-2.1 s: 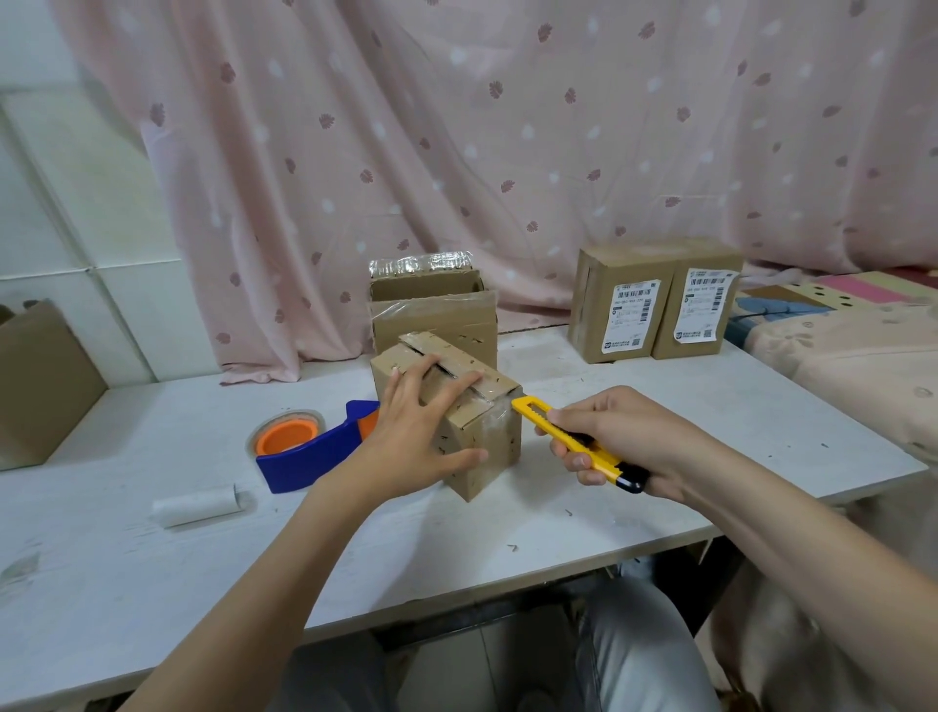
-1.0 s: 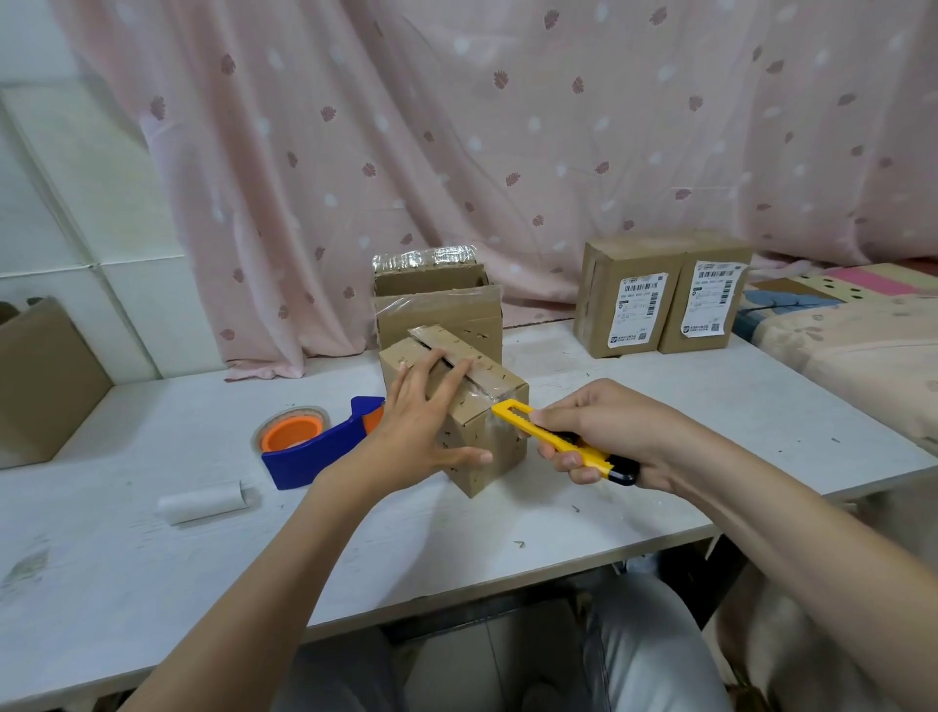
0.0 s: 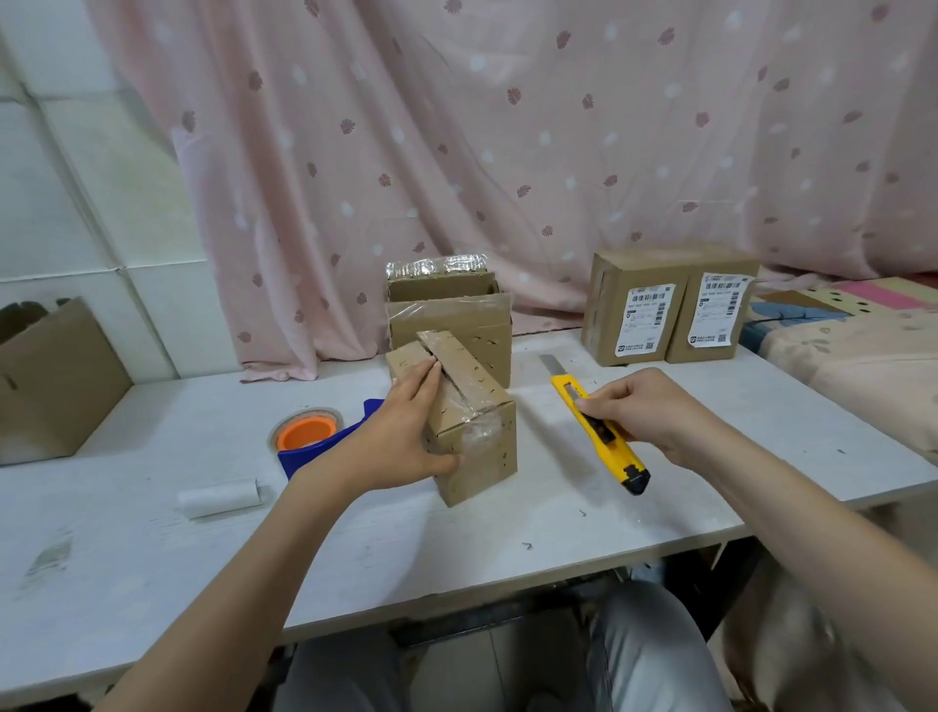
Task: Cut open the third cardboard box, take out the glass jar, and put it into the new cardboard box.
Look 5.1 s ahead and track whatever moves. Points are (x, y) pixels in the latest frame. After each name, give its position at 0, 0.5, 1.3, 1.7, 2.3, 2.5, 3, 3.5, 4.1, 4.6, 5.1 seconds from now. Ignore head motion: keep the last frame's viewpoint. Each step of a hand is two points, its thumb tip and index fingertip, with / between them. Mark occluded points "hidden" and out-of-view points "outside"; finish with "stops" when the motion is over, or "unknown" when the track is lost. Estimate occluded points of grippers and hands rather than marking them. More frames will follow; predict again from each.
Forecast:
yellow utility knife: (598, 429) (555, 473) (545, 478) stops
labeled cardboard box with punctures: (459, 417) (460, 422) (454, 441) (456, 443) (446, 431) (442, 429) (444, 444) (452, 447) (463, 419) (466, 416) (459, 422)
glass jar: hidden hidden hidden hidden (435, 416) (435, 416) (435, 416) (435, 416) (435, 416) (435, 416) (451, 438)
left hand: (465, 458)/(438, 355) (457, 470)/(442, 358) (468, 463)/(449, 374) (469, 463)/(475, 394) (405, 396)/(404, 382) (385, 396)/(397, 370) (383, 382)/(418, 368) (407, 428)/(377, 418) (388, 404)/(413, 384) (428, 483)/(398, 381) (445, 487)/(412, 380)
right hand: (574, 404)/(583, 421) (554, 445)/(564, 438) (458, 410)/(488, 406) (470, 384)/(495, 400) (511, 387)/(497, 390) (512, 398)/(495, 396) (506, 325)/(522, 321) (501, 403)/(505, 389) (553, 384)/(558, 388) (542, 360)/(553, 343) (466, 425)/(475, 411)

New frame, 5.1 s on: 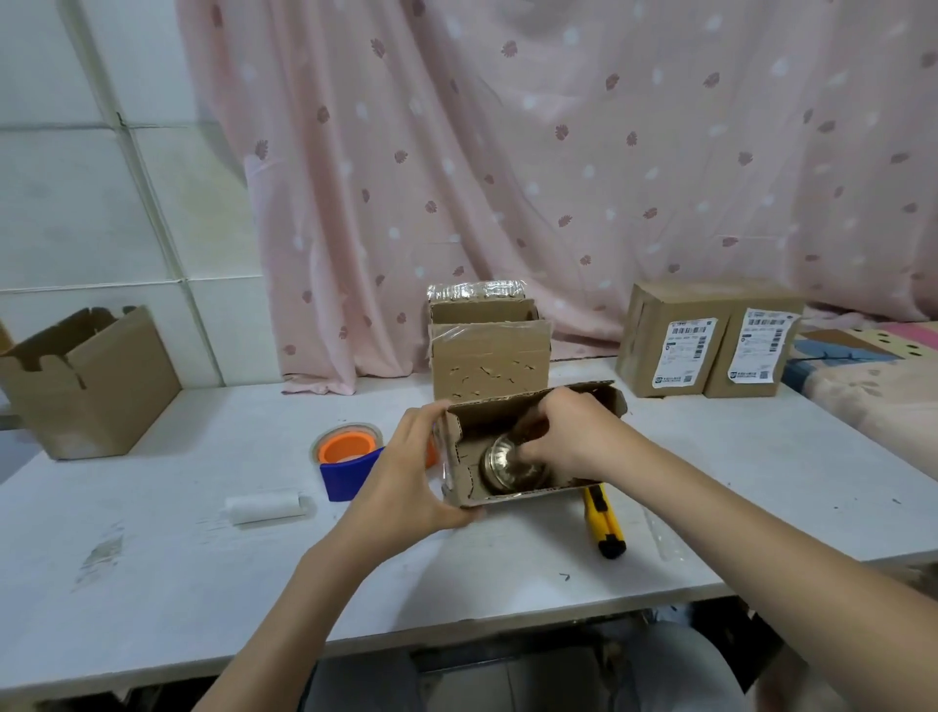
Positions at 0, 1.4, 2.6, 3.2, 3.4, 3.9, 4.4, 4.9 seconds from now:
labeled cardboard box with punctures: (520, 448) (526, 434) (504, 396) (508, 396) (507, 394) (519, 390) stops
glass jar: (511, 462) (569, 356) (527, 462) (485, 479) (479, 482) (302, 441) (140, 403) (166, 389)
left hand: (487, 511)/(461, 402) (485, 452)/(452, 363) (462, 400)/(434, 343) (466, 403)/(437, 352) (445, 401)/(427, 358) (202, 400)/(132, 362) (112, 399)/outside (104, 395)/outside
right hand: (510, 450)/(517, 436) (563, 339)/(601, 353) (508, 463)/(544, 455) (472, 481)/(502, 465) (464, 481)/(493, 461) (321, 434)/(364, 417) (197, 403)/(236, 386) (213, 399)/(251, 385)

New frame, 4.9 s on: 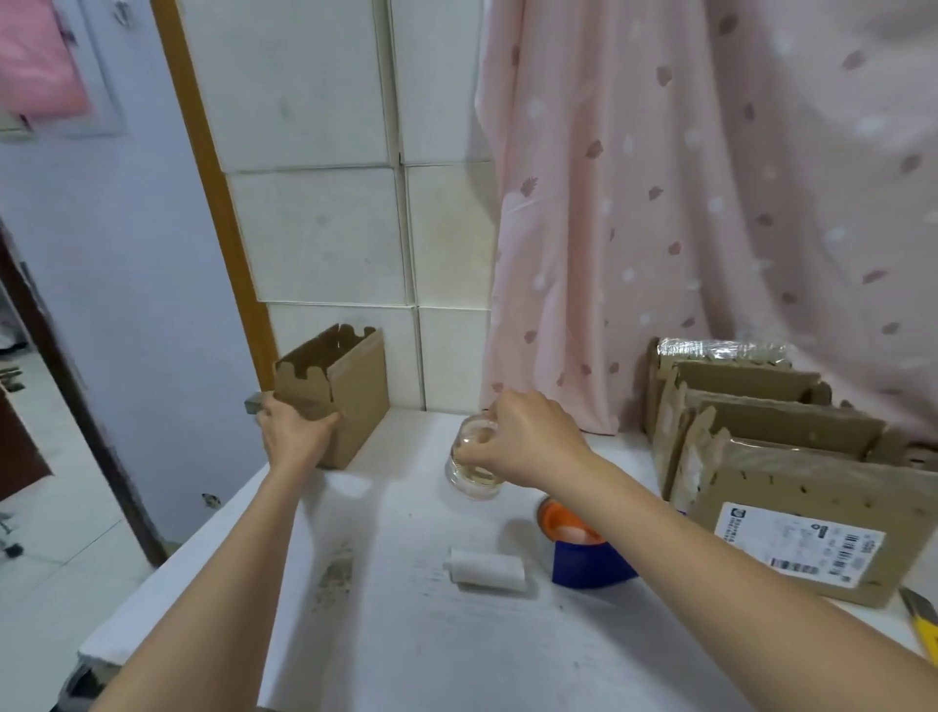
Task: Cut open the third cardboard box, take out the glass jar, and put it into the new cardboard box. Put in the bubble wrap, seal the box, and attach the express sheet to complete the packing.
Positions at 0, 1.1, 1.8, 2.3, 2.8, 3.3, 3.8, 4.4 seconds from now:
glass jar: (478, 457) outside outside (828, 644) hidden hidden hidden hidden
plain cardboard box: (333, 393) (883, 681) (891, 655) (928, 677) (905, 689) (888, 663) outside outside
left hand: (346, 410)/(270, 392) (721, 656)/(724, 492) outside/(807, 625) outside/(820, 643) (763, 700)/(739, 578) (728, 650)/(725, 554) (765, 663)/(745, 537) (903, 486)/(892, 424)
right hand: (465, 447)/(504, 439) outside (934, 655)/outside (827, 661)/(875, 644) (882, 526)/(905, 563) outside outside outside

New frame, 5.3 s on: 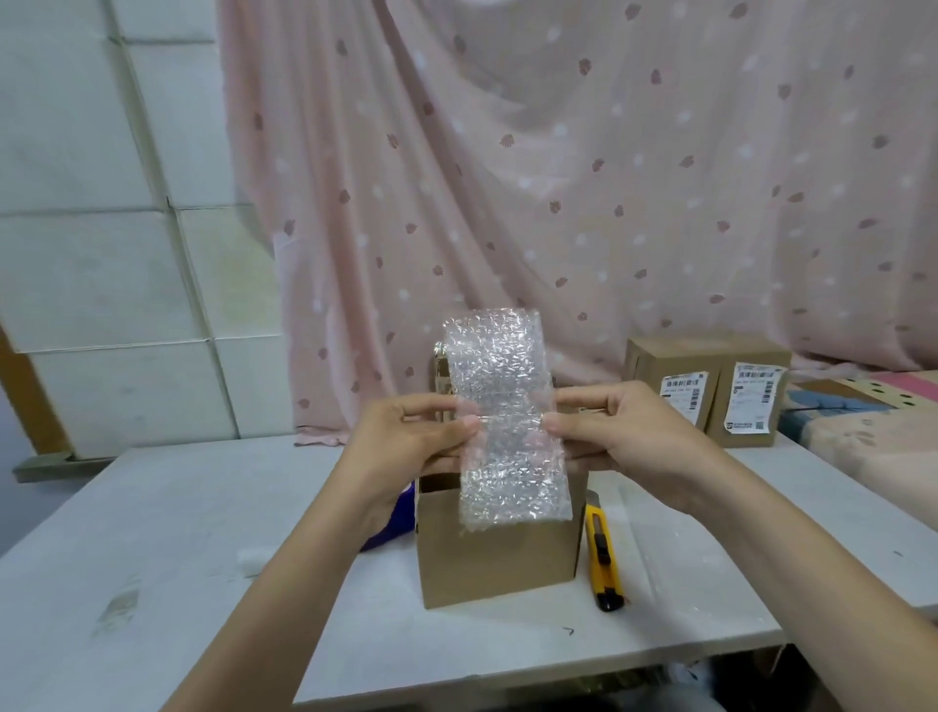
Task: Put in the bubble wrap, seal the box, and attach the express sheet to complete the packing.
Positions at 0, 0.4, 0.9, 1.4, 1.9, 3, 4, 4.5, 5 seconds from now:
plain cardboard box: (498, 540) (498, 540) (498, 540) (498, 540) (498, 540) (484, 522) (498, 513) (505, 508) (488, 517)
bubble wrap sheet: (506, 418) (501, 416) (508, 438) (500, 449) (512, 387) hidden hidden hidden hidden
bubble wrap sheet: hidden hidden hidden hidden hidden hidden (660, 542) (657, 537) (588, 373)
left hand: (478, 422)/(479, 408) (472, 420)/(462, 394) (455, 416)/(471, 403) (460, 408)/(475, 420) (443, 442)/(440, 398) (463, 582)/(441, 478) (446, 550)/(444, 463) (463, 529)/(445, 448) (451, 379)/(460, 353)
right hand: (541, 422)/(526, 398) (536, 422)/(515, 387) (542, 419)/(526, 408) (524, 440)/(515, 406) (529, 372)/(535, 351) (451, 512)/(453, 507) (626, 510)/(649, 504) (663, 511)/(655, 505) (627, 341)/(620, 360)

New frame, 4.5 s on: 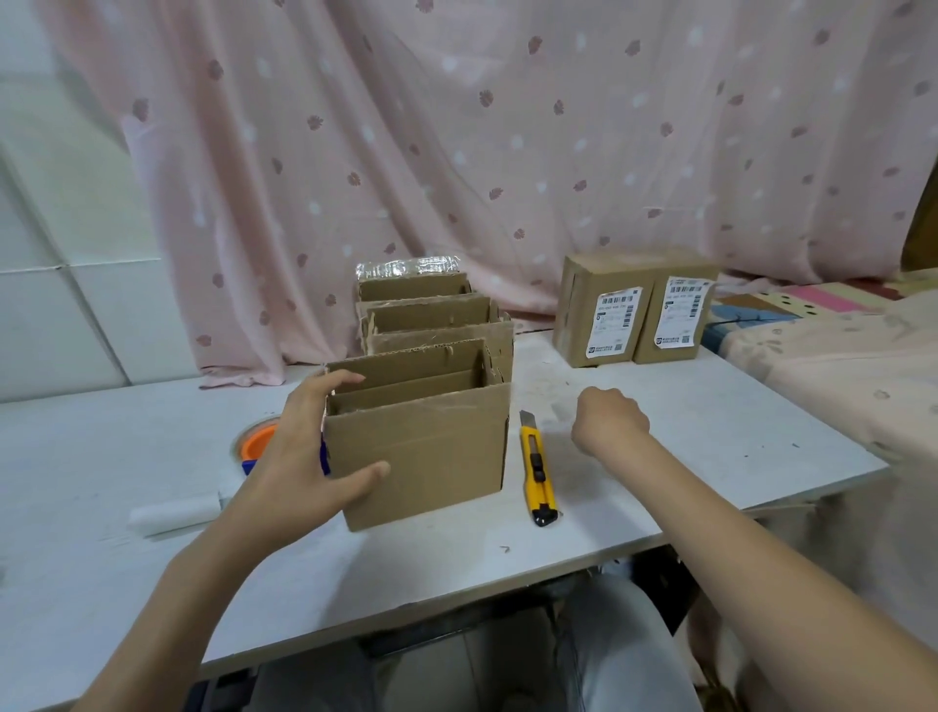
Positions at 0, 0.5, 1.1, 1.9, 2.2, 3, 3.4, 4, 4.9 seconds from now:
plain cardboard box: (421, 440) (376, 457) (376, 457) (376, 457) (376, 457) (376, 457) (376, 457) (376, 457) (378, 433)
bubble wrap sheet: (591, 452) (520, 282) (427, 348) (419, 357) (409, 354) (417, 376) (403, 328) (412, 304) (419, 374)
left hand: (390, 464)/(364, 378) (359, 295)/(369, 263) (414, 321)/(421, 327) (387, 358)/(389, 361) (365, 357)/(359, 331) (339, 348)/(364, 357) (394, 321)/(378, 277) (374, 419)/(365, 341) (390, 495)/(378, 369)
right hand: (597, 427)/(590, 421) (565, 244)/(557, 269) (456, 316)/(462, 311) (468, 354)/(460, 344) (470, 355)/(445, 325) (466, 350)/(465, 312) (453, 303)/(458, 280) (459, 313)/(464, 302) (493, 364)/(492, 360)

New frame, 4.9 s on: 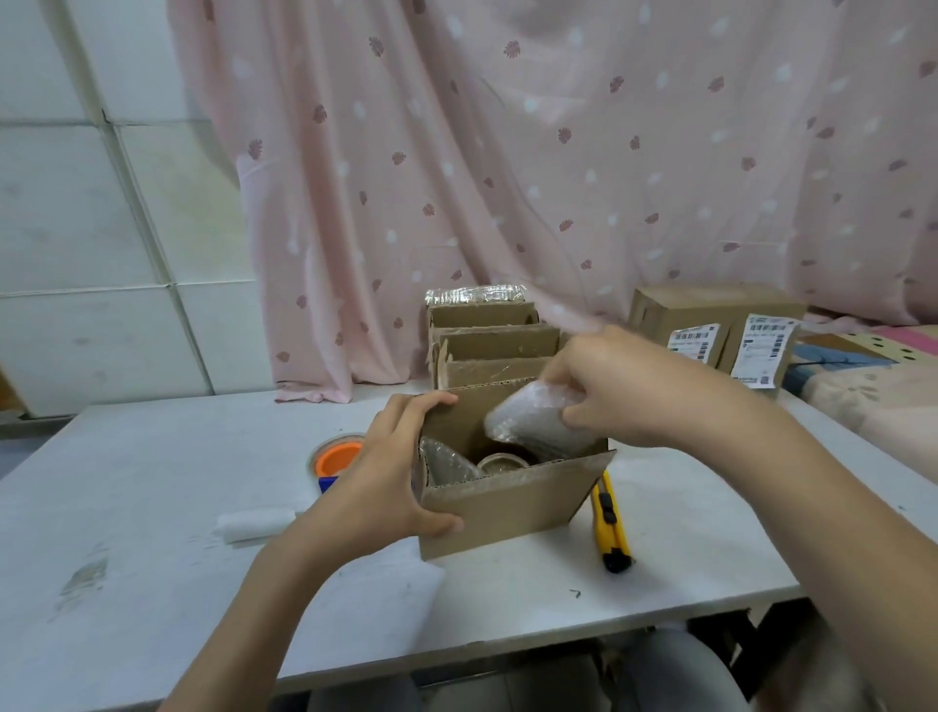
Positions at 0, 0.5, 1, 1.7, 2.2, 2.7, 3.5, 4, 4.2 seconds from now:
plain cardboard box: (510, 477) (504, 488) (507, 490) (509, 485) (517, 477) (512, 484) (517, 487) (521, 491) (526, 502)
bubble wrap sheet: (539, 417) (529, 429) (527, 454) (528, 429) (528, 429) hidden hidden hidden hidden
left hand: (465, 527)/(461, 399) (469, 528)/(464, 402) (466, 524)/(458, 408) (453, 503)/(417, 418) (457, 492)/(448, 445) (448, 452)/(423, 405) (459, 447)/(479, 434) (458, 453)/(481, 439) (451, 454)/(475, 441)
right hand: (578, 401)/(585, 399) (566, 416)/(547, 416) (487, 439)/(542, 435) (564, 398)/(557, 379) (539, 428)/(529, 391) (556, 413)/(532, 412) (555, 426)/(536, 417) (551, 419)/(530, 410) (493, 432)/(488, 401)

